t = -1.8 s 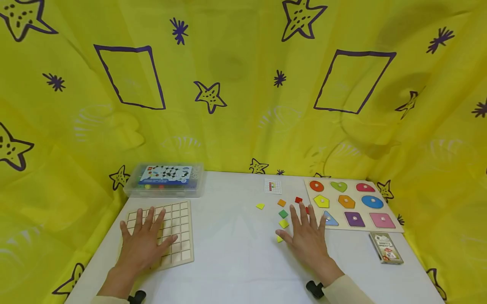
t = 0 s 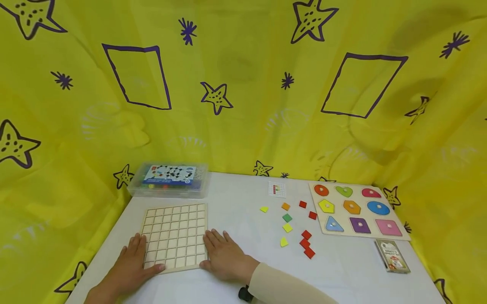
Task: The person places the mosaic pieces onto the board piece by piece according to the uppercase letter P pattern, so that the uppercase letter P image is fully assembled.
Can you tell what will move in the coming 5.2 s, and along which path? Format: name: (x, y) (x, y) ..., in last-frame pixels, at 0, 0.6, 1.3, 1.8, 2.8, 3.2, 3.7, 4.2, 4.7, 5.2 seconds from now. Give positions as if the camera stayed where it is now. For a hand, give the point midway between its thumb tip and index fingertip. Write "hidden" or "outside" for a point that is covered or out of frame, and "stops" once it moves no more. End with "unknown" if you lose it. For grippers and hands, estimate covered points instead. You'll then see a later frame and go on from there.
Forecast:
wooden grid board: (174, 237) (220, 231) (229, 234) stops
yellow square tile: (284, 242) (284, 242) (284, 242) (284, 242) (278, 242) (279, 242) (278, 240) (277, 239) (275, 239) (275, 231)
left hand: (157, 252) (203, 242) (212, 245) (202, 244) (204, 245) unknown
right hand: (205, 251) (249, 249) (259, 256) (266, 251) (280, 243) (287, 240) (279, 242) (279, 241) (277, 242) (278, 233)

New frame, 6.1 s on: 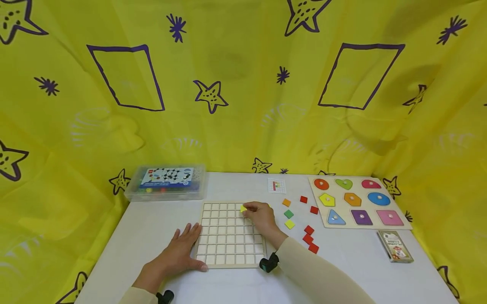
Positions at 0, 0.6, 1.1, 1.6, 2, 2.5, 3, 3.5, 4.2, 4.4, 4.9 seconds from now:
right hand: (247, 210) (241, 212) (241, 213) (241, 214) (241, 214) (241, 211) (249, 205) (289, 196) (289, 202) stops

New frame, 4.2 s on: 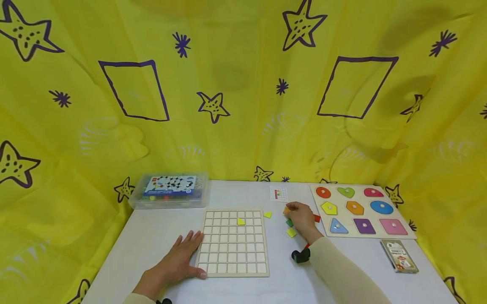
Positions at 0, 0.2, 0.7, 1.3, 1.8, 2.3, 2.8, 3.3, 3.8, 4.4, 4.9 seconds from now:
orange square tile: (287, 210) (285, 211) (284, 211) (284, 209) (273, 204) (256, 206) (240, 210) (234, 215) (233, 219) stops
right hand: (290, 210) (290, 210) (290, 212) (289, 210) (279, 206) (261, 206) (245, 212) (239, 217) (238, 220) stops

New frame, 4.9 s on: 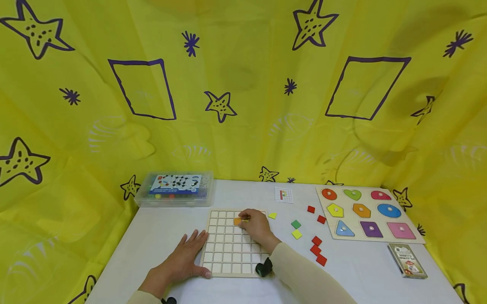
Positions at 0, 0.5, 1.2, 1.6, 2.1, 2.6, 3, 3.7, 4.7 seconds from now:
red square tile: (321, 260) (321, 260) (321, 260) (321, 260) (321, 260) (321, 260) (322, 258) (329, 252) (323, 239)
right hand: (242, 221) (245, 216) (270, 209) (297, 212) (319, 232) (326, 255) (326, 261) (335, 254) (329, 240)

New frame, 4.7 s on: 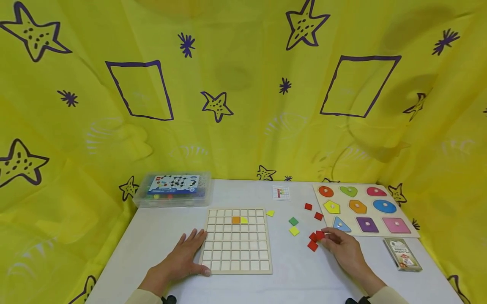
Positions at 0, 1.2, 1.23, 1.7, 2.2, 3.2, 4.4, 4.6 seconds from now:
red square tile: (320, 235) (288, 217) (287, 217) (275, 211) (262, 210) (237, 208) (230, 213) (229, 215)
right hand: (326, 237) (294, 218) (293, 218) (281, 213) (267, 211) (242, 209) (233, 214) (233, 215)

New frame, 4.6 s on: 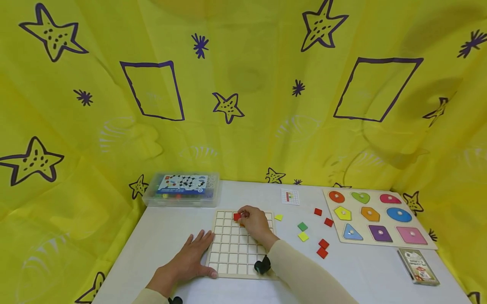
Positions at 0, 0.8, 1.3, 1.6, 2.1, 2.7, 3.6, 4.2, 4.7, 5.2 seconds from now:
right hand: (241, 218) (240, 220) (240, 222) (240, 223) (240, 220) (241, 216) (250, 213) (282, 224) (311, 238) (323, 255)

